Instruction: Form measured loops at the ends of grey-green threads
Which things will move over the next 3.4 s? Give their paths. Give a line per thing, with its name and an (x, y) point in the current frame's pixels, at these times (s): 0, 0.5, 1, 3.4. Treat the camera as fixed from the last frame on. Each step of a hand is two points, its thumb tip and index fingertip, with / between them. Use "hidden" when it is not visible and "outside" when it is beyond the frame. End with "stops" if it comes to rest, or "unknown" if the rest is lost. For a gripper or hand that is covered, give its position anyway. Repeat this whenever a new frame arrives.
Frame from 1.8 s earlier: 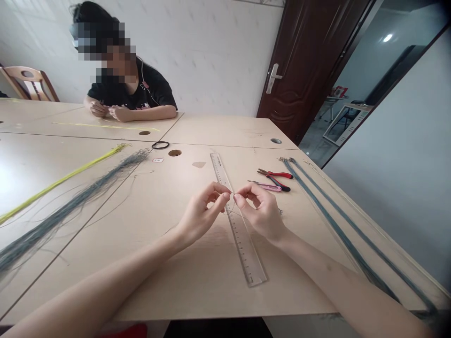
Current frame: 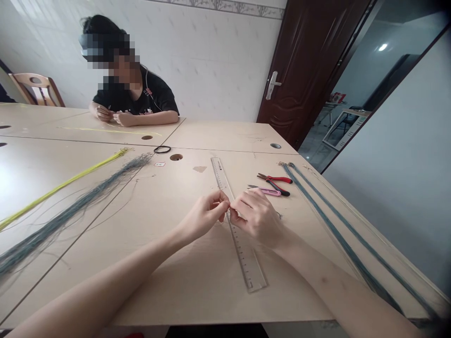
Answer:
single grey-green thread: (230, 207) (233, 203) (232, 203) (223, 242)
right hand: (233, 208)/(234, 217) (236, 201)/(236, 209) (236, 203)/(236, 210) (244, 185)/(245, 190)

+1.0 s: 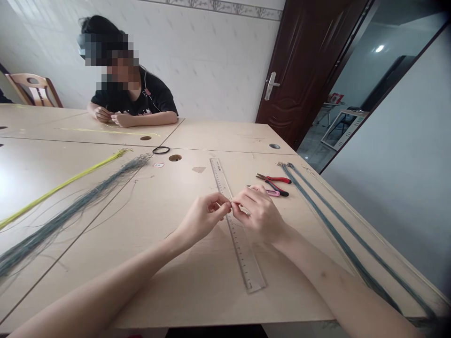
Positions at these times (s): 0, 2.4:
single grey-green thread: (231, 204) (222, 243)
right hand: (235, 203)/(235, 211) (243, 185)/(244, 190)

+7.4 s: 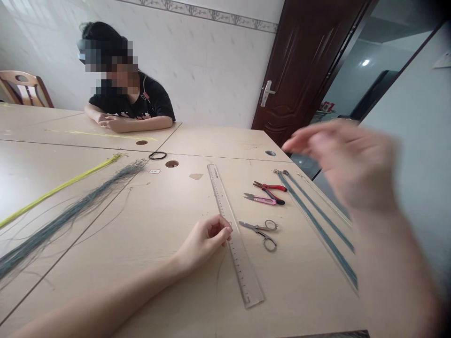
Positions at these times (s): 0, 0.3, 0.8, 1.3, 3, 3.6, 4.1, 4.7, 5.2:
clear plastic ruler: (232, 228) (232, 228) (232, 228) (232, 228) hidden hidden (316, 266) (275, 222) (270, 223)
single grey-green thread: (221, 263) (222, 259) (222, 261) (223, 261) (205, 246) (204, 250) (204, 254) (218, 244) (221, 261)
left hand: (232, 228)/(229, 238) (232, 227)/(229, 238) (232, 227)/(230, 239) (233, 227)/(232, 238) (206, 201)/(207, 211) (207, 202)/(208, 212) (215, 209)/(215, 217) (224, 218)/(226, 225) (228, 228)/(228, 236)
right hand: (290, 156)/(277, 159) (259, 194)/(256, 196) (254, 201)/(253, 197) (267, 191)/(267, 184) unknown

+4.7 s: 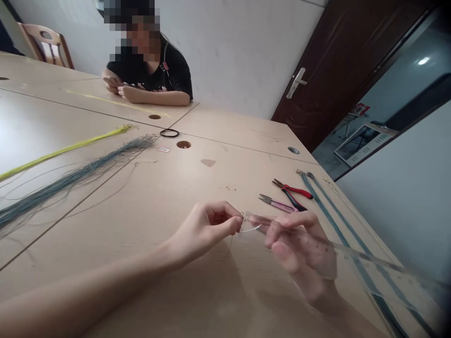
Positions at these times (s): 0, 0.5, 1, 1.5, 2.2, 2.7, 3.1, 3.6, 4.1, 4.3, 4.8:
clear plastic ruler: (349, 258) (345, 260) (340, 260) (336, 260) (336, 259) (337, 259) (337, 258) (337, 258) (260, 217) (250, 226) (248, 223)
single grey-green thread: (230, 252) (236, 280) (230, 282) (236, 292) (237, 294) (237, 293) (237, 294) (237, 294) (223, 277) (222, 277) (221, 293)
left hand: (241, 220)/(242, 228) (248, 235)/(248, 247) (244, 235)/(245, 246) (246, 239)/(254, 248) (246, 244)/(256, 251) (246, 242)/(256, 249) (245, 244)/(257, 251) (246, 243)/(255, 252) (234, 220)/(233, 232) (236, 220)/(235, 232) (249, 247)/(246, 256)
right hand: (275, 245)/(283, 227) (288, 249)/(293, 239) (283, 255)/(288, 244) (286, 255)/(293, 245) (291, 257)/(294, 245) (292, 257)/(294, 243) (291, 256)/(292, 244) (292, 255)/(292, 242) (249, 229)/(252, 255) (246, 236)/(259, 259) (257, 231)/(251, 232)

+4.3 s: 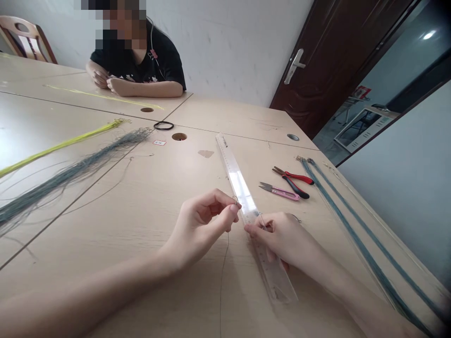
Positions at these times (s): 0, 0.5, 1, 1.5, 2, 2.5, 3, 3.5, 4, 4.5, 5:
single grey-green thread: (224, 263) (224, 278) (230, 270) (227, 279) (224, 290) (224, 296) (222, 304) stops
left hand: (235, 207)/(235, 219) (250, 233)/(248, 242) (251, 222)/(249, 235) (243, 240)/(244, 248) (247, 248)/(245, 259) (248, 250)/(248, 261) (247, 253)/(257, 261) (249, 255)/(255, 264) (249, 256)/(256, 262) (251, 257)/(256, 264) (249, 257)/(253, 266)
right hand: (247, 224)/(261, 245) (258, 217)/(252, 218) (260, 230)/(263, 222) (256, 233)/(267, 252) (261, 245)/(268, 256) (263, 250)/(269, 259) (263, 255)/(265, 254) (262, 257)/(265, 260) (264, 255)/(263, 259) (261, 258)/(267, 263) (261, 258)/(266, 263)

